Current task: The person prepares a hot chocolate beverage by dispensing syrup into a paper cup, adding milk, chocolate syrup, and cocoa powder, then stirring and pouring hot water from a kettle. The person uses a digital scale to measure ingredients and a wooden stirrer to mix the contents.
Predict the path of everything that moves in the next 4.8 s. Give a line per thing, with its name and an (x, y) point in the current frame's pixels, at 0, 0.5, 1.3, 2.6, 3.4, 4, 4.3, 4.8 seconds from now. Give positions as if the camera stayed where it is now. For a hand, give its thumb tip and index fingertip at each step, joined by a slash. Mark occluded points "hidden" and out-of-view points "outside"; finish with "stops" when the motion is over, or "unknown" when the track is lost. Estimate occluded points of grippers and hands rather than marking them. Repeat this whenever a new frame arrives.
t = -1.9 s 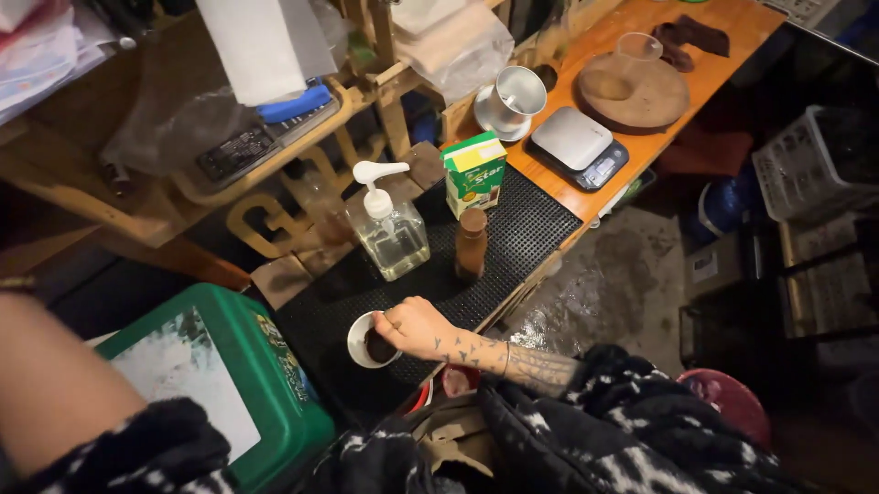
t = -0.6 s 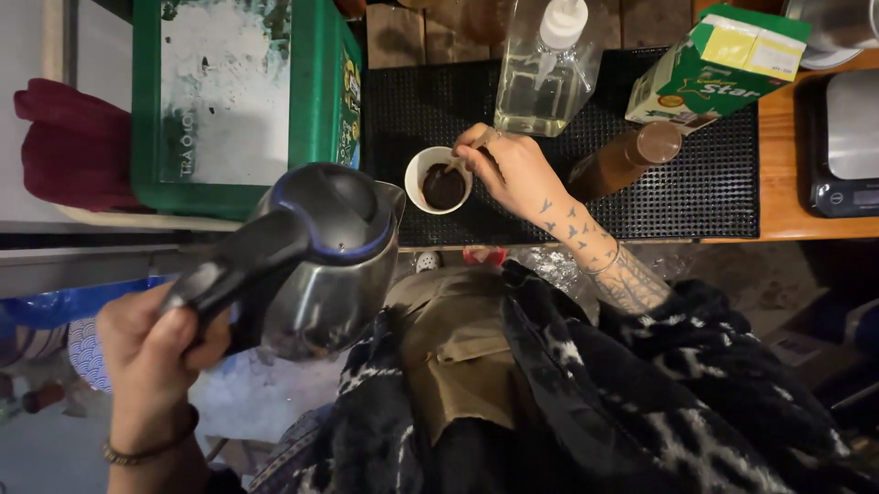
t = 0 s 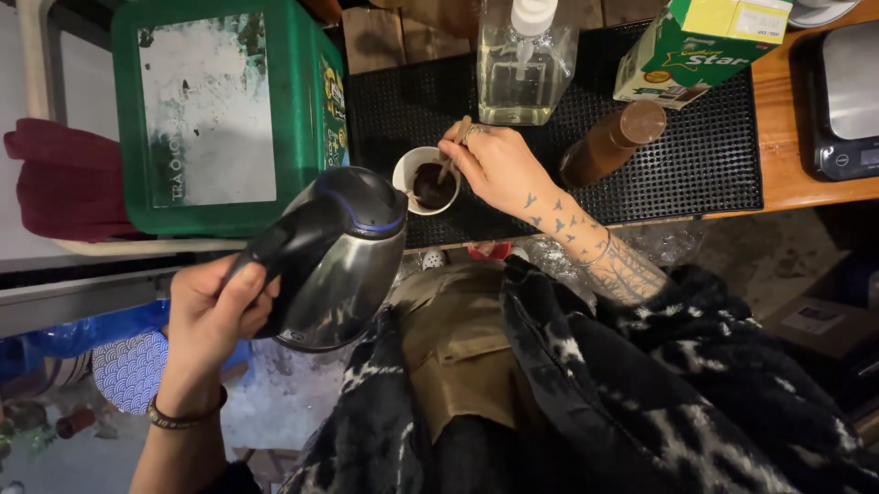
steel electric kettle with black handle: (336, 258) (330, 249) (136, 204) (217, 211) (255, 226) (291, 243) (324, 254) (329, 256)
wooden stirrer: (453, 151) (452, 151) (443, 154) (433, 158) (423, 158) (430, 144) (439, 150) (441, 148)
left hand: (256, 264)/(267, 301) (259, 250)/(273, 288) outside/(82, 347) (70, 333)/(156, 346) (126, 327)/(171, 345) (180, 312)/(208, 347) (240, 279)/(258, 307) (265, 260)/(277, 295)
right hand: (444, 143)/(455, 161) (441, 145)/(455, 165) (431, 151)/(443, 170) (427, 155)/(454, 173) (411, 172)/(436, 185) (419, 155)/(437, 165) (431, 154)/(448, 173) (431, 148)/(446, 169)

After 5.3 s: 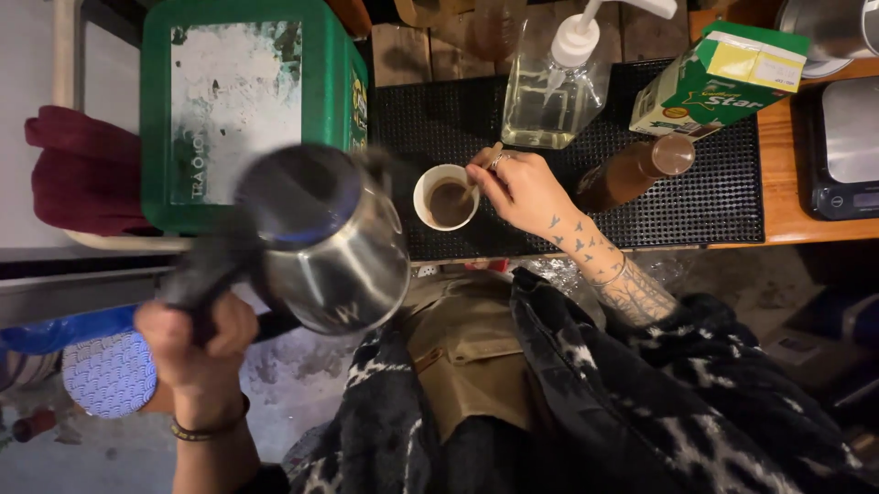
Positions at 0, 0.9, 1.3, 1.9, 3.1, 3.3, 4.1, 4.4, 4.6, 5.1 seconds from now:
steel electric kettle with black handle: (319, 240) (147, 115) (173, 115) stops
white paper cup: (446, 198) (446, 198) (446, 198) (447, 207) (439, 199) (430, 189) (422, 189) (417, 187) (424, 185) (433, 189)
wooden stirrer: (481, 172) (463, 179) (478, 186) (483, 187) (433, 180) (489, 184) (497, 181) (498, 184) (502, 167) (448, 187)
left hand: (173, 320)/(210, 349) (92, 216)/(161, 207) (443, 257)/(374, 186) (465, 222)/(430, 182) (453, 198)/(413, 173) (441, 184)/(402, 166) (432, 178)/(393, 167) (428, 173)/(388, 165) (436, 175)/(393, 161) (461, 193)/(413, 169)
right hand: (472, 172)/(494, 189) (451, 179)/(454, 187) (464, 184)/(466, 197) (468, 183)/(468, 196) (435, 186)/(431, 192) (494, 177)/(481, 192) (509, 173)/(492, 189) (514, 171)/(496, 187) (521, 160)/(501, 174) (436, 176)/(439, 198)

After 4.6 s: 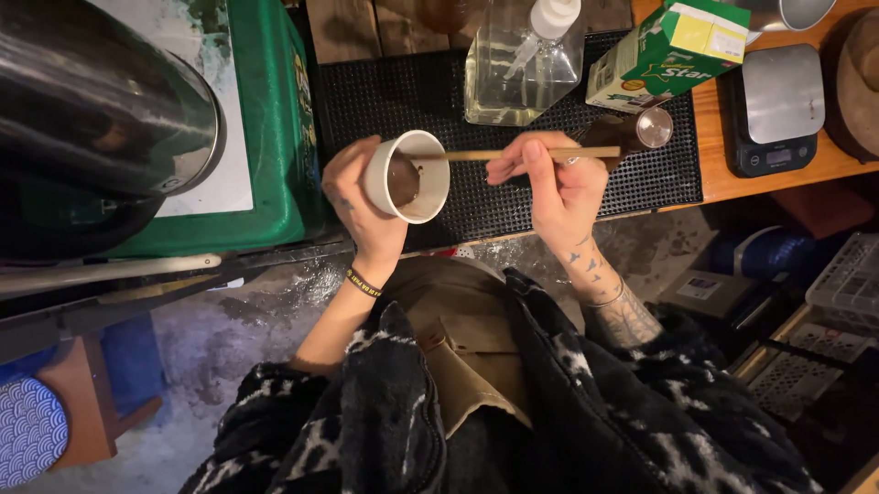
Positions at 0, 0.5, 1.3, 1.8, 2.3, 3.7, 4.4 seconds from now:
white paper cup: (409, 177) (409, 178) (426, 187) (424, 190) (414, 184) (402, 196) (410, 185)
wooden stirrer: (508, 154) (458, 180) (466, 169) (461, 182) (473, 184) (437, 261) (451, 216)
left hand: (419, 165)/(374, 153) (438, 180)/(384, 158) (454, 226)/(422, 159) (457, 223)/(421, 160) (443, 180)/(397, 155) (385, 165)/(377, 156) (414, 166)/(385, 155)
right hand: (530, 145)/(505, 161) (446, 169)/(446, 193) (441, 161)/(443, 184) (439, 167)/(455, 199) (451, 174)/(447, 192) (434, 265)/(424, 262) (452, 210)/(439, 214)

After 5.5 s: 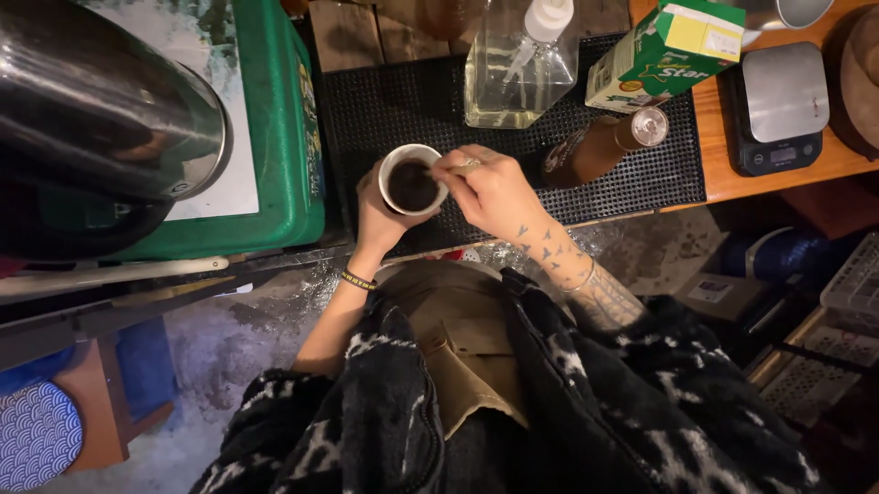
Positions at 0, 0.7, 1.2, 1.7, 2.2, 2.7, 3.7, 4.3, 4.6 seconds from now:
steel electric kettle with black handle: (96, 113) (96, 113) (45, 105) (107, 169) (332, 272) (371, 275) (351, 276) stops
left hand: (442, 204)/(403, 163) (388, 221)/(336, 163) outside/(60, 224) outside/(37, 319) (163, 334)/(173, 403) (289, 265)/(283, 317) (276, 258)/(267, 311) stops
right hand: (435, 171)/(440, 187) (427, 168)/(439, 184) (435, 178)/(441, 185) (447, 167)/(448, 175) (457, 171)/(458, 183) (449, 172)/(465, 182) (449, 165)/(451, 171) (452, 163)/(461, 176) (452, 160)/(452, 168)

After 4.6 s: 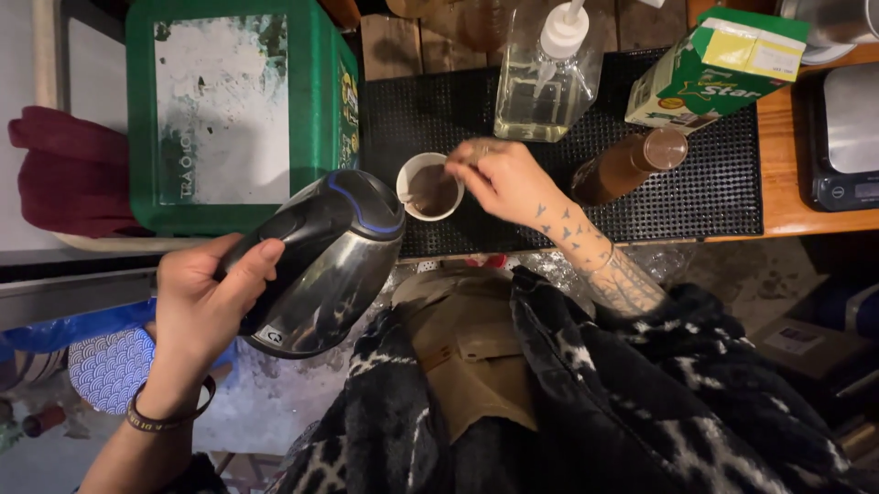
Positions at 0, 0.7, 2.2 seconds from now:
right hand: (450, 167)/(453, 175) (452, 167)/(461, 177) (452, 175)/(475, 191)

